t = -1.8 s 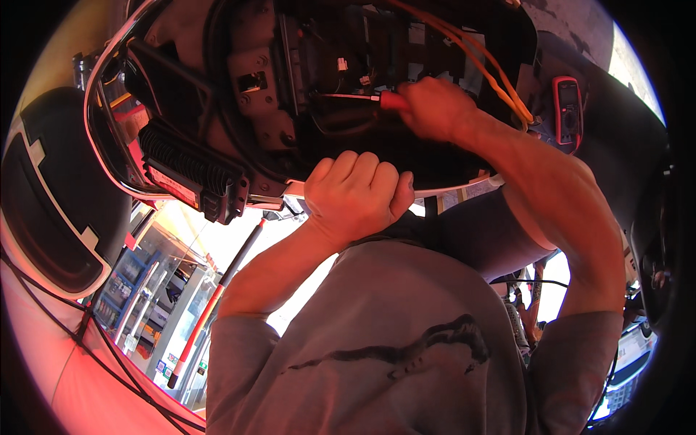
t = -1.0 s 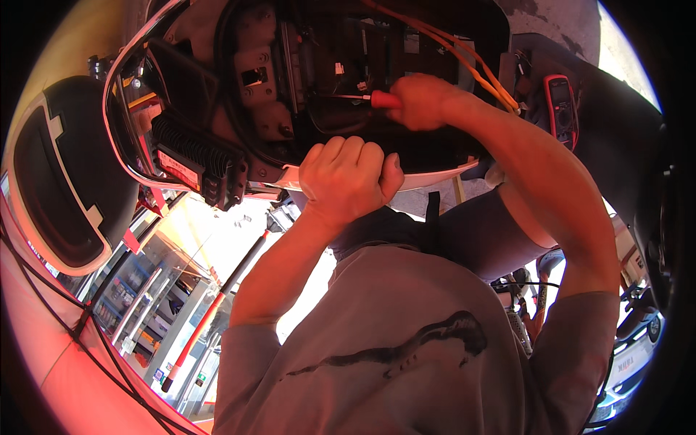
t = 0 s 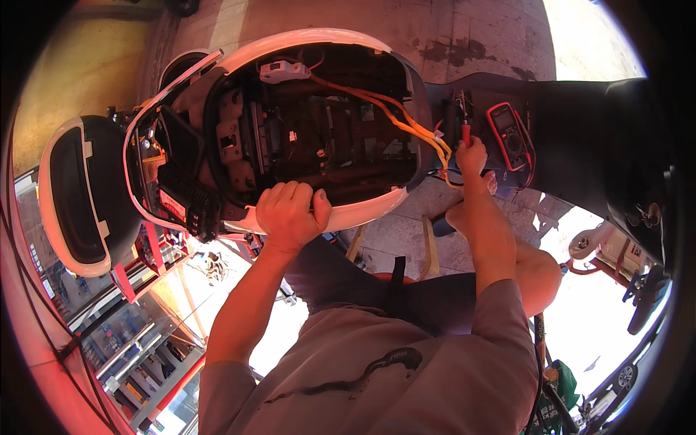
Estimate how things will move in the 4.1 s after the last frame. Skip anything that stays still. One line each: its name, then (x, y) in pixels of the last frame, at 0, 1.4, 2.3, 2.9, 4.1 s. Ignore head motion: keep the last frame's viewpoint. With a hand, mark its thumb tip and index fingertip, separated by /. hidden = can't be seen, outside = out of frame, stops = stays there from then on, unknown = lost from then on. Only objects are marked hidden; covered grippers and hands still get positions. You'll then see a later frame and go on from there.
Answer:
left hand: (316, 192)/(305, 202) (329, 171)/(318, 179) (320, 202)/(307, 214) (318, 215)/(305, 225) (312, 216)/(301, 226)
right hand: (460, 141)/(470, 136) (580, 300)/(581, 288) (358, 188)/(357, 178) (349, 208)/(348, 188) (357, 230)/(351, 216)

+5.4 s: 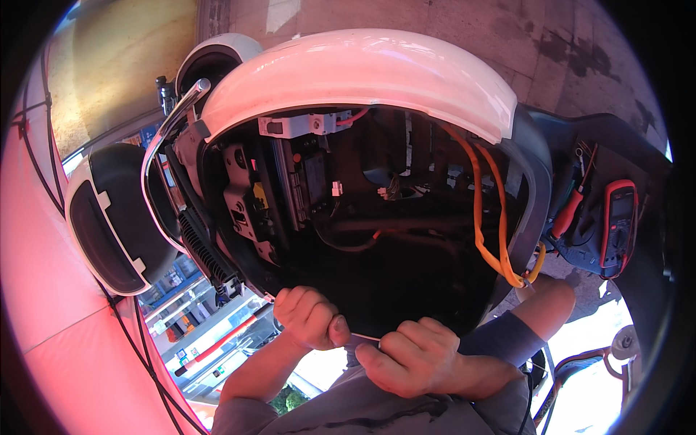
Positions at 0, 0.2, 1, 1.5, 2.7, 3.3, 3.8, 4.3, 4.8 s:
red-handled screwdriver: (573, 201) (573, 201) (573, 201) (572, 192) (373, 142) (385, 123) (389, 126) (378, 131) (378, 133)
left hand: (342, 312)/(331, 312) (343, 312)/(330, 313) (339, 306)/(327, 312) (340, 294)/(327, 305) (355, 298)/(334, 310) (355, 305)/(335, 314) (353, 309)/(334, 316) (355, 311)/(334, 319) (356, 313)/(336, 320)
right hand: (381, 349)/(371, 348) (384, 348)/(372, 346) (511, 410)/(528, 391) (555, 220)/(571, 219) (384, 152)/(416, 150) (400, 123)/(429, 128) (407, 111)/(429, 114) (373, 120)/(395, 109) (356, 121)/(381, 117)

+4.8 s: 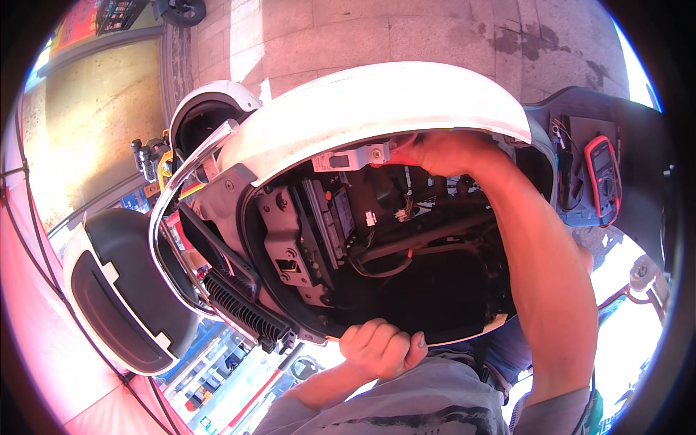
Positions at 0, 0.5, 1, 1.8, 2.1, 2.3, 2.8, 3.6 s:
right hand: (377, 151)/(390, 144) (386, 154)/(396, 139) (393, 159)/(395, 145) (393, 152)/(395, 149) (388, 154)/(389, 152) (387, 157)/(388, 144) (380, 160)/(394, 151) (378, 166)/(403, 152)

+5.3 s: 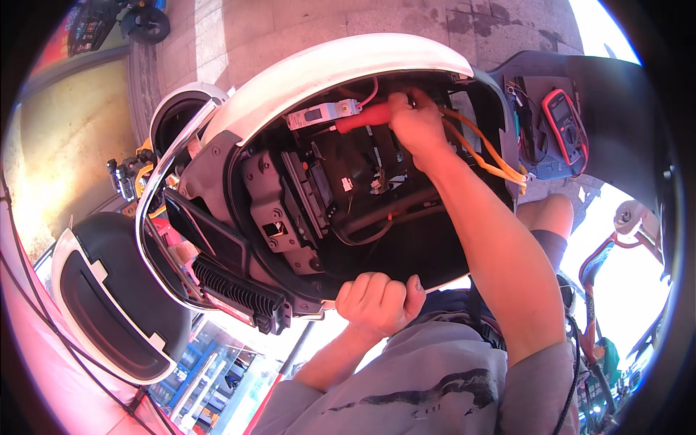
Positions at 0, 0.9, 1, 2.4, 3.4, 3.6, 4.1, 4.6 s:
red-handled screwdriver: (349, 124) (357, 127) (356, 129) (362, 120) (361, 128) (369, 115) (359, 131) (361, 128)
left hand: (410, 276)/(392, 299) (403, 293)/(391, 307) (402, 294)/(391, 307) (404, 288)/(393, 303) (409, 286)/(396, 299) stops
right hand: (390, 84)/(389, 96) (385, 102)/(388, 123) (384, 102)/(388, 125) (395, 100)/(391, 104) (390, 98)/(391, 103) (396, 93)/(391, 104) (395, 105)/(392, 108) (394, 99)/(391, 106)

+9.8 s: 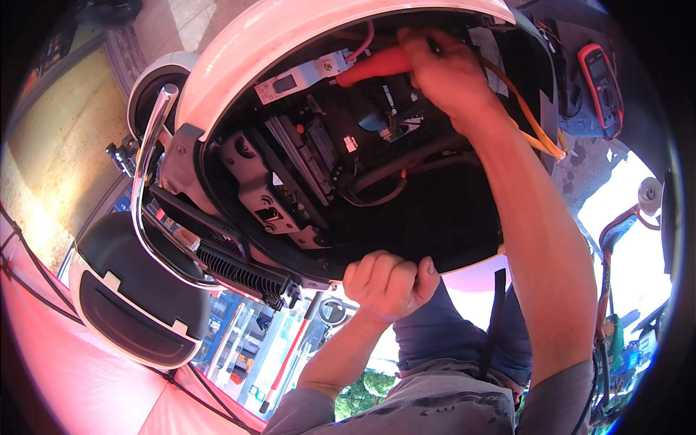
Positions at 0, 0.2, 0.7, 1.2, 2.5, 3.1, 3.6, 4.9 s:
red-handled screwdriver: (357, 72) (359, 69) (351, 61) (347, 59) (367, 63) (417, 101) (498, 142) (401, 192)
left hand: (424, 254)/(408, 272) (424, 254)/(408, 272) (422, 257)/(409, 268) (403, 233)/(387, 249) (404, 239)/(389, 252) (402, 235)/(389, 249) (404, 235)/(389, 248) (403, 253)/(388, 274)
right hand: (401, 39)/(406, 44) (407, 29)/(403, 38) (397, 30)/(396, 37) (383, 25)/(384, 26) (414, 32)/(415, 21) (449, 99)/(444, 77) (571, 165)/(583, 131) (450, 193)/(428, 174)

